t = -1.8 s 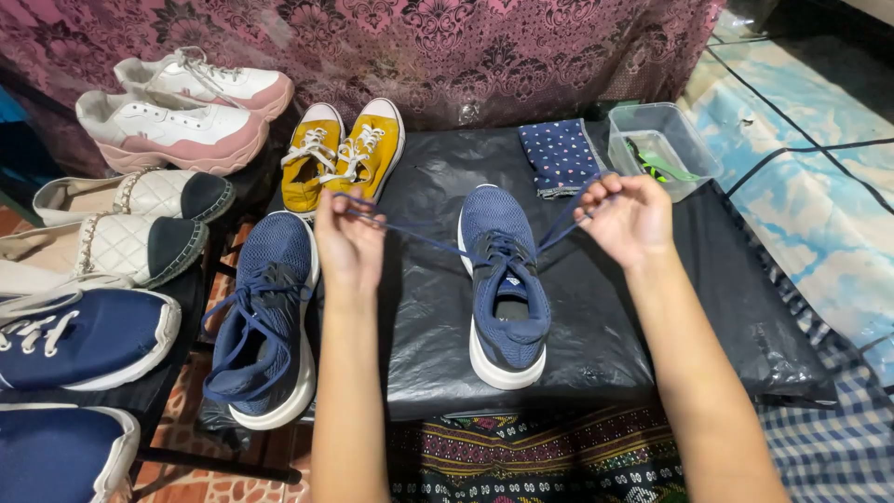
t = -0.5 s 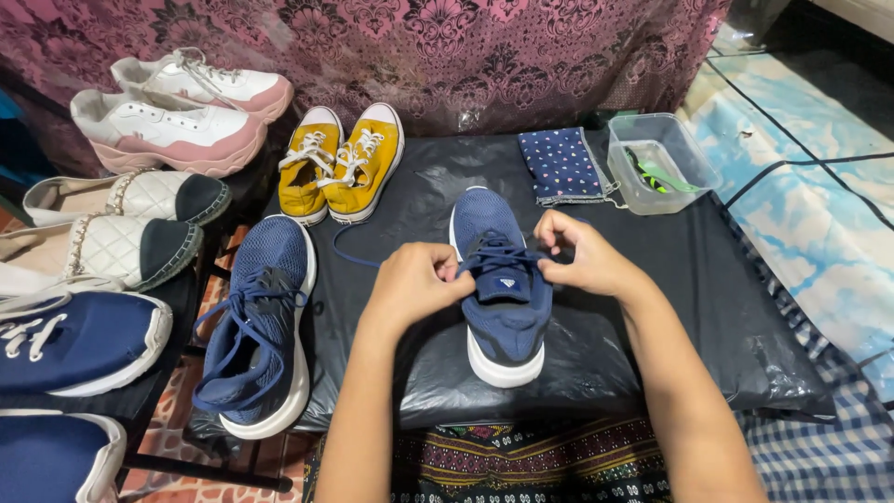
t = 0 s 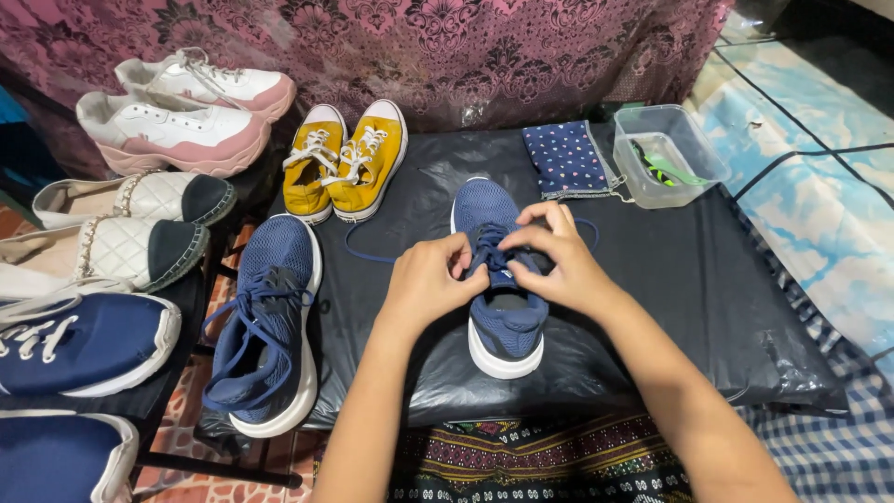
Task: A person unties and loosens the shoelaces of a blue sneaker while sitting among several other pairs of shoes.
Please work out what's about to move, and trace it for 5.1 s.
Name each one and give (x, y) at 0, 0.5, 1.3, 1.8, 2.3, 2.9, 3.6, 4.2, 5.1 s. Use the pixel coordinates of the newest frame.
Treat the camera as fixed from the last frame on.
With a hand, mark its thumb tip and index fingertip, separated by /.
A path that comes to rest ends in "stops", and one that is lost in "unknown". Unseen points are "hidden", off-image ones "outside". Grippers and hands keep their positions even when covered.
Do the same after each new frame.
blue shoelace: (492, 250) (491, 246) (493, 246) (520, 247) (505, 248) (496, 249) (518, 248) (504, 252) (468, 244)
left hand: (490, 272)/(462, 274) (488, 275)/(466, 272) (493, 272)/(468, 271) (493, 273)/(467, 272) (494, 272)/(468, 271) (500, 284)/(471, 260) (489, 273)/(486, 233) (494, 241)/(494, 250) (350, 210)/(340, 181)
right hand: (509, 265)/(503, 244) (491, 270)/(489, 263) (500, 263)/(500, 254) (589, 207)/(598, 179) (542, 224)/(544, 227) (501, 263)/(502, 245) (577, 206)/(577, 207) (514, 297)/(517, 280) (506, 294)/(506, 306)

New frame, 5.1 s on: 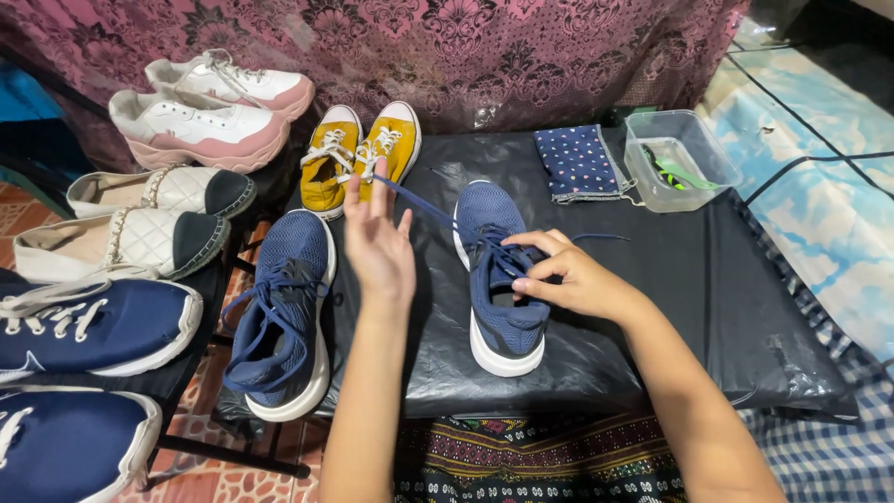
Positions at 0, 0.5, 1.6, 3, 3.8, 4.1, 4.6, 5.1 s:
blue mesh sneaker: (501, 278) (503, 279) (505, 277) (501, 273) (526, 274) (527, 274) (517, 277) (518, 278)
blue shoelace: (478, 239) (508, 254) (484, 246) (528, 241) (522, 249) (537, 242) stops
left hand: (365, 204)/(356, 176) (506, 244)/(506, 232) (396, 197)/(396, 199) (499, 259)/(461, 236) (515, 255)/(508, 263) (507, 262)/(499, 260) (496, 259)/(490, 256) (495, 261)/(491, 257)
right hand: (515, 288)/(514, 300) (520, 260)/(514, 242) (526, 260)/(536, 244) (576, 228)/(569, 235) (524, 250)/(516, 242) (560, 223)/(554, 214) (571, 210)/(583, 185) (584, 200)/(577, 209)

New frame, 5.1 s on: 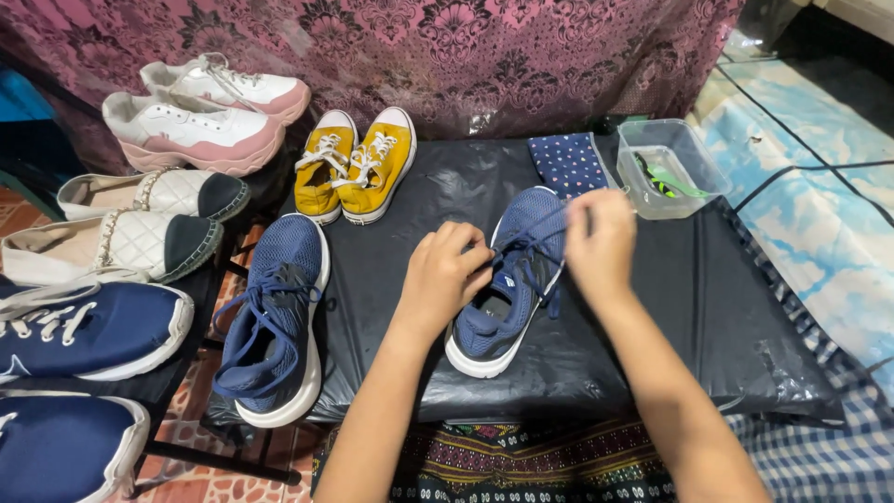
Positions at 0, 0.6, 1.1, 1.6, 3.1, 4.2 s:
blue shoelace: (531, 245) (520, 256) (533, 249) (511, 249) (508, 245) (501, 241)
left hand: (489, 266)/(484, 262) (490, 269)/(484, 264) (492, 267)/(486, 259) (479, 270)/(481, 243) (498, 237)/(500, 236) (473, 217)/(481, 219)
right hand: (577, 206)/(570, 215) (524, 237)/(526, 236) (598, 205)/(612, 186) (513, 292)/(518, 221) (524, 296)/(507, 296) (525, 277)/(544, 253)

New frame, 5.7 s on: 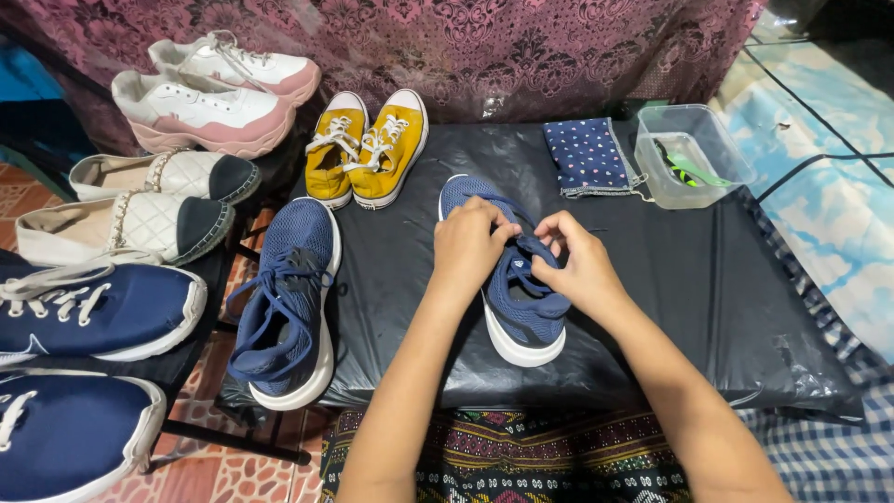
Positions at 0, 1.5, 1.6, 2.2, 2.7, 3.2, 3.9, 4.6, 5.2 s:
blue shoelace: (517, 240) (508, 238) (500, 233) (505, 244) (523, 228) (515, 232) (515, 231) (515, 232) (522, 230)
left hand: (516, 229)/(505, 233) (482, 209)/(482, 214) (424, 186)/(434, 190) (544, 255)/(544, 218) (511, 249)/(504, 222) (507, 245)/(506, 234) (511, 254)/(502, 231) stops
right hand: (535, 263)/(539, 236) (540, 268)/(551, 234) (542, 265)/(554, 230) (549, 235)/(526, 229) (566, 236)/(553, 236) (521, 238)/(521, 220) (530, 218)/(520, 210) (520, 218)/(518, 215) (533, 211)/(531, 211)

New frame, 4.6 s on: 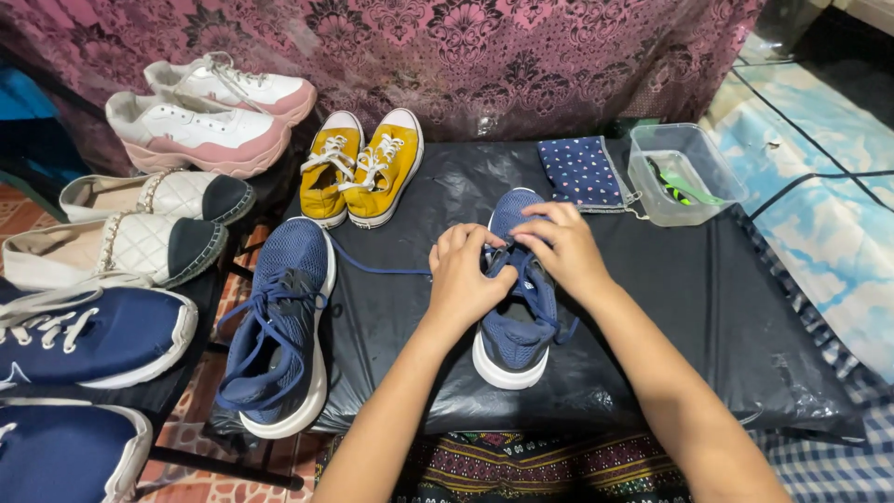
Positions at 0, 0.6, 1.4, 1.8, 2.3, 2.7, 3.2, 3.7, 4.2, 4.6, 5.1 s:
blue mesh sneaker: (515, 288) (518, 289) (523, 278) (522, 275) (529, 275) (529, 275) (529, 276) (523, 281) (515, 280) stops
blue shoelace: (513, 251) (521, 248) (532, 245) (551, 235) (547, 227) (564, 227) (550, 231) (544, 250) (558, 238) (531, 246) (529, 247)
left hand: (509, 272)/(500, 252) (511, 272)/(499, 254) (520, 235)/(507, 239) (518, 236)/(500, 243) (532, 248)/(502, 249) (529, 260)/(498, 256) (518, 249)/(492, 259) (519, 238)/(528, 242) (516, 238)/(509, 241) (515, 232)/(509, 234) (511, 226)/(513, 226)
right hand: (518, 237)/(515, 233) (530, 229)/(528, 229) (525, 222)/(526, 218) (614, 210)/(619, 212) (552, 213)/(554, 213) (600, 193)/(605, 200) (542, 226)/(540, 226) (536, 245)/(531, 225) (572, 243)/(575, 246) (513, 240)/(509, 224) (532, 240)/(528, 233)

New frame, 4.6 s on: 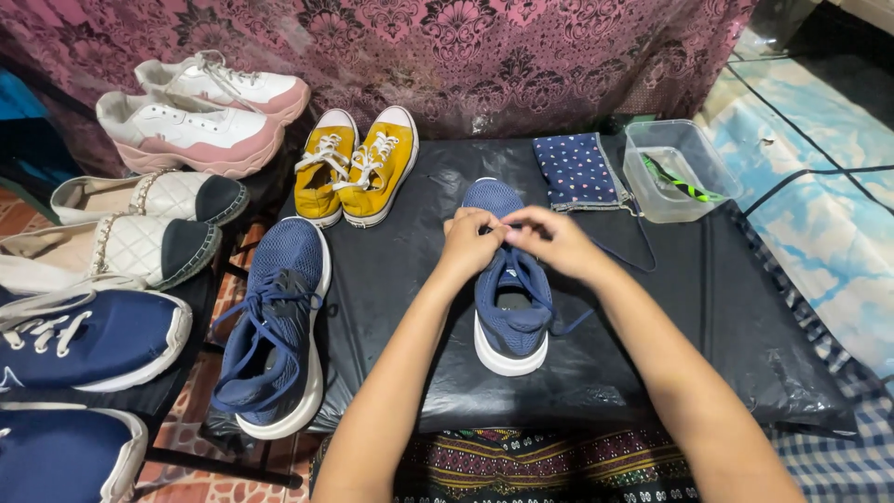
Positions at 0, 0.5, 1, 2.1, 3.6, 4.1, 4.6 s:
blue mesh sneaker: (510, 278) (508, 282) (513, 279) (518, 279) (506, 232) (487, 246) (494, 242)
blue shoelace: (520, 247) (517, 248) (522, 246) (517, 243) (517, 243) (517, 243) (462, 234)
left hand: (507, 231)/(502, 233) (503, 225)/(505, 225) (504, 220)/(506, 224) (523, 244)/(501, 219) (497, 218)/(476, 192) (501, 254)/(460, 207) (431, 225)/(425, 223)
right hand: (505, 239)/(501, 223) (524, 239)/(520, 232) (532, 230)/(522, 234) (544, 205)/(535, 188) (544, 237)/(562, 255) (505, 266)/(526, 257) (507, 259)/(521, 232)

